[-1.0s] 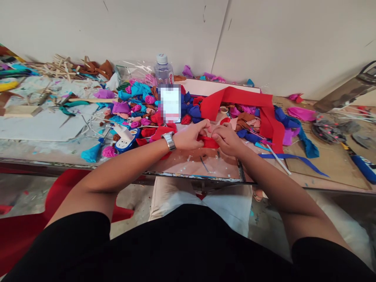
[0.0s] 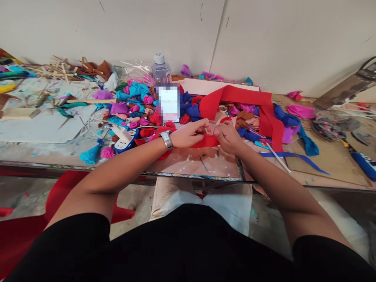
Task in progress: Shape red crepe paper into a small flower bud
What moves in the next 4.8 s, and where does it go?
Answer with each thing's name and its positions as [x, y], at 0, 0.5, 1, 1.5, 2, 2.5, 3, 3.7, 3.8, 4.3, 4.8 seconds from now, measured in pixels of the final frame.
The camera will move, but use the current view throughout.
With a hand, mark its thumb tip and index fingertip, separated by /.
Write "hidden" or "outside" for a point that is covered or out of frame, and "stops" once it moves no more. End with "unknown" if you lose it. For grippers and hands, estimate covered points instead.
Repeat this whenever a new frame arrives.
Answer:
left hand: [200, 140]/[209, 134] [203, 139]/[203, 140] [203, 138]/[201, 142] [203, 135]/[199, 140] [206, 131]/[198, 137] [206, 133]/[200, 138] [207, 134]/[206, 134] [203, 137]/[197, 141] stops
right hand: [213, 133]/[215, 140] [207, 138]/[208, 140] [207, 136]/[207, 137] [207, 135]/[207, 135] [208, 134]/[205, 135] [208, 133]/[208, 133] [209, 133]/[210, 134] [212, 135]/[213, 136] [212, 136]/[213, 136] [208, 136]/[206, 136] [207, 136]/[206, 138]

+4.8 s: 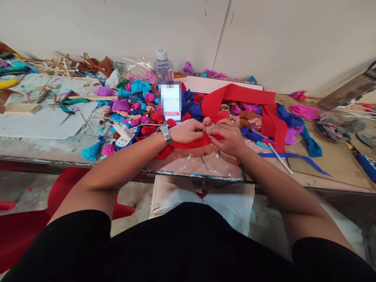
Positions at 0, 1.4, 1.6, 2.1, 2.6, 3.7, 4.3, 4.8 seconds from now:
left hand: [203, 136]/[201, 140] [205, 135]/[201, 138] [203, 135]/[199, 139] [200, 134]/[201, 136] [206, 131]/[202, 136] [208, 133]/[206, 135] [207, 133]/[203, 137] [209, 134]/[207, 135]

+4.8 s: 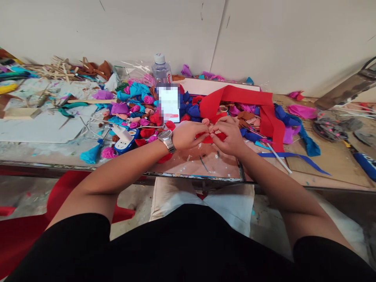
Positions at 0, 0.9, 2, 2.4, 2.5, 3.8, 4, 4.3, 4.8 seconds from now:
narrow red crepe paper strip: [207, 139] [205, 131] [206, 139] [205, 140] [205, 140] [200, 142] [200, 141] stops
left hand: [207, 135]/[205, 137] [191, 126]/[194, 127] [204, 136]/[204, 137] [205, 137]/[204, 139] [205, 136]/[204, 139] [201, 136]/[201, 141] [206, 135]/[200, 141] stops
right hand: [211, 135]/[212, 136] [219, 127]/[220, 129] [209, 135]/[210, 137] [208, 135]/[209, 137] [209, 135]/[210, 137] [208, 136]/[205, 137] [208, 135]/[205, 136] stops

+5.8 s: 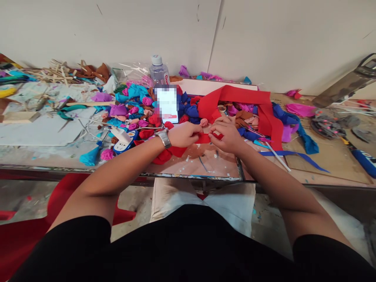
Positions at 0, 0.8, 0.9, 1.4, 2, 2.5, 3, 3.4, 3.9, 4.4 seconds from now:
left hand: [196, 137]/[198, 140] [201, 140]/[197, 144] [200, 140]/[196, 144] [200, 139]/[196, 143] [201, 139]/[199, 144] [204, 136]/[204, 142] stops
right hand: [209, 135]/[211, 136] [207, 137]/[209, 139] [206, 137]/[208, 138] [205, 137]/[205, 137] [205, 137]/[204, 137] [206, 137]/[204, 138] [206, 136]/[205, 137] stops

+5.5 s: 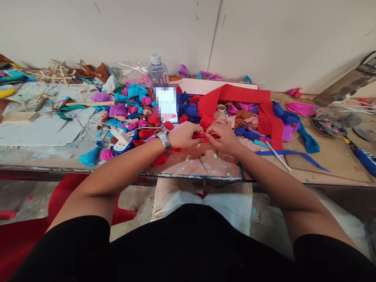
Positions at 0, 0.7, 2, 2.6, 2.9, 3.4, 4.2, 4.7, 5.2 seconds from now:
left hand: [204, 140]/[199, 140] [204, 137]/[200, 139] [196, 137]/[201, 141] [204, 140]/[201, 142] [206, 141]/[202, 142] [195, 139]/[203, 140] [206, 139]/[200, 142] [200, 138]/[202, 141] [205, 140]/[199, 143]
right hand: [206, 135]/[208, 137] [206, 135]/[207, 137] [210, 133]/[210, 135] [208, 135]/[209, 137] [207, 136]/[208, 137] [212, 131]/[212, 133] [207, 135]/[208, 137] [211, 133]/[212, 135] [205, 136]/[206, 137]

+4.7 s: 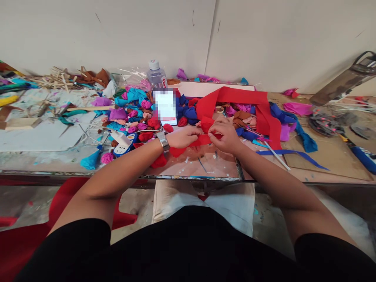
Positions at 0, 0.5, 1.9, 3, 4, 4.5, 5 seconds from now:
narrow red crepe paper strip: [203, 139] [202, 141] [203, 138] [205, 136] [204, 129] stops

